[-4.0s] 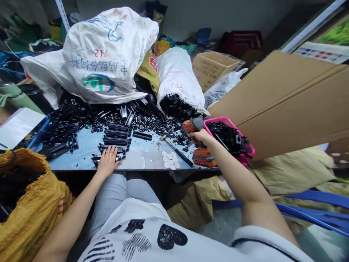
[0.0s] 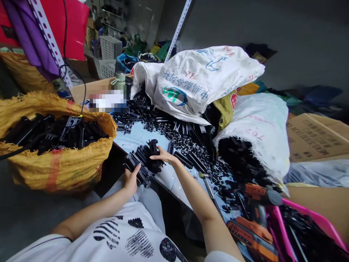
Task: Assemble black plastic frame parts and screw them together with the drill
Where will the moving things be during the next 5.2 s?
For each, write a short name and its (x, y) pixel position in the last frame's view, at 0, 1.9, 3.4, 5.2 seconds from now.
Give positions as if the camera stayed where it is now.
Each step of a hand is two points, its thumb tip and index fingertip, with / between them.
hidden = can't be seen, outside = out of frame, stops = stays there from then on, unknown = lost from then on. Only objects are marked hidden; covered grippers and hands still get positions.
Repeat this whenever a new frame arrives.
bunch of assembled black plastic frames: (144, 162) (59, 127) hidden hidden
yellow woven sack of black parts: (57, 144) (57, 144) (77, 147) (70, 151)
left hand: (138, 165)/(132, 160) (40, 121)/(32, 122) (35, 87)/(28, 89) (71, 157)/(81, 142)
right hand: (152, 158)/(153, 150) (70, 124)/(78, 118) (121, 117)/(121, 121) (86, 172)/(90, 172)

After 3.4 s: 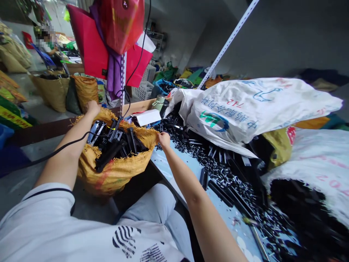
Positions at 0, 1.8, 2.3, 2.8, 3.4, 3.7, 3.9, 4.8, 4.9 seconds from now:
yellow woven sack of black parts: (115, 153) (108, 157) (103, 151) (112, 156) stops
black plastic channel piece: (204, 178) (204, 178) (204, 178) (210, 186) (224, 218) (218, 220) (212, 211) (224, 206) (224, 207)
small black plastic clip: hidden hidden hidden hidden (201, 186) (196, 188) (194, 190) (220, 200) hidden
left hand: (103, 104)/(98, 104) (123, 164)/(129, 152) (132, 173)/(132, 174) (172, 149)/(169, 145) (204, 188)/(205, 184) (199, 190)/(200, 186) (198, 192)/(197, 188) (222, 202)/(225, 195) (222, 202)/(226, 197)
right hand: (159, 134)/(158, 138) (131, 181)/(133, 181) (166, 165)/(166, 159) (214, 187)/(211, 192) (225, 220)/(231, 215) (226, 228)/(230, 221) (214, 218)/(222, 206) (223, 210)/(224, 195) (222, 211)/(223, 196)

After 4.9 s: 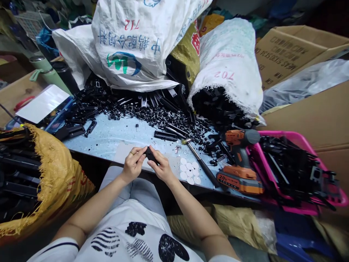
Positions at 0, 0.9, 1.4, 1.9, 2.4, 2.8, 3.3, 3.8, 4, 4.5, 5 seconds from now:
black plastic channel piece: (151, 154) (149, 155) (147, 156) (153, 160) (142, 157) (141, 158) (141, 159) (145, 156) stops
thin black plastic arm: hidden hidden hidden (171, 157) (162, 166) (162, 165) (162, 163) (167, 162) stops
left hand: (144, 154)/(148, 146) (144, 155)/(148, 150) (144, 157)/(147, 151) (149, 159)/(152, 154) (153, 159)/(156, 155) (157, 169)/(154, 154) (155, 166)/(154, 156) (149, 136)/(149, 135) (143, 134)/(143, 134) (134, 150)/(133, 148) (134, 153)/(132, 148)

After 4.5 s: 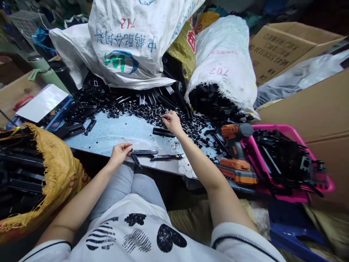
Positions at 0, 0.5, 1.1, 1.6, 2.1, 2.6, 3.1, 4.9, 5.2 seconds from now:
black plastic channel piece: (145, 152) (144, 152) (148, 151) (154, 173) (163, 191) (137, 124) (133, 124) stops
thin black plastic arm: (166, 157) (166, 157) (163, 155) (165, 179) hidden hidden hidden hidden hidden
black plastic channel piece: (163, 132) (163, 132) (163, 132) (163, 132) (163, 132) (163, 123) (152, 153) (149, 151) (147, 150)
left hand: (134, 146)/(132, 145) (134, 149)/(131, 145) (150, 160)/(151, 150) (151, 166)/(146, 168) (151, 194)/(163, 167) (140, 124)/(137, 116) unknown
right hand: (164, 119)/(162, 118) (159, 148)/(158, 150) (160, 159)/(165, 152) (168, 172)/(172, 173) (161, 158)/(153, 148) (162, 128)/(160, 116) (153, 155)/(152, 147) unknown

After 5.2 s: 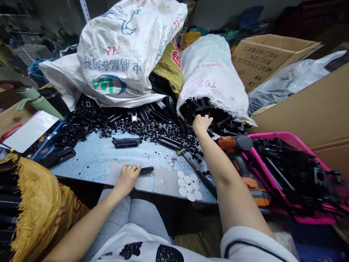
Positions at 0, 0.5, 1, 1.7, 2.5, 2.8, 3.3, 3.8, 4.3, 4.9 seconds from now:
black plastic channel piece: (141, 170) (138, 173) (137, 175) (136, 174) (148, 174) stops
thin black plastic arm: hidden (178, 158) (160, 187) (159, 184) (168, 183) (170, 188) stops
left hand: (137, 172)/(142, 166) (144, 171)/(144, 160) (153, 175)/(146, 161) (153, 190)/(149, 171) (154, 154)/(155, 147) (148, 144)/(151, 145) (134, 167)/(136, 170) (139, 169)/(140, 169) (137, 171)/(140, 168) (139, 175)/(143, 169)
right hand: (199, 120)/(198, 119) (177, 163)/(176, 156) (157, 189)/(157, 181) (155, 185)/(158, 180) (164, 185)/(166, 180) (182, 151)/(181, 149) (182, 142)/(184, 139) (169, 166)/(170, 163) (164, 175)/(162, 175) (164, 178)/(160, 174)

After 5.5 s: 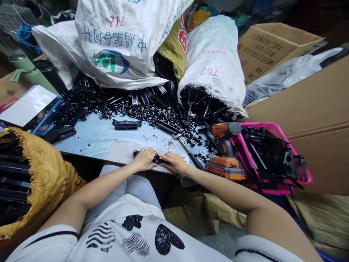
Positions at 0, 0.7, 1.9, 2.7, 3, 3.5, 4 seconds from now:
black plastic channel piece: (146, 155) (149, 153) (150, 155) (146, 156) (128, 121) stops
black plastic channel piece: hidden (165, 129) (165, 129) (165, 129) (163, 126) (143, 147) (142, 158)
left hand: (157, 165)/(155, 155) (144, 156)/(142, 152) (152, 159)/(150, 152) (146, 167)/(147, 149) (127, 122)/(123, 113) (83, 113)/(87, 113) (111, 127)/(106, 126)
right hand: (163, 163)/(158, 154) (163, 162)/(173, 158) (164, 165)/(172, 161) (150, 142)/(151, 134) (164, 129)/(165, 120) (146, 150)/(145, 146) (140, 163)/(136, 153)

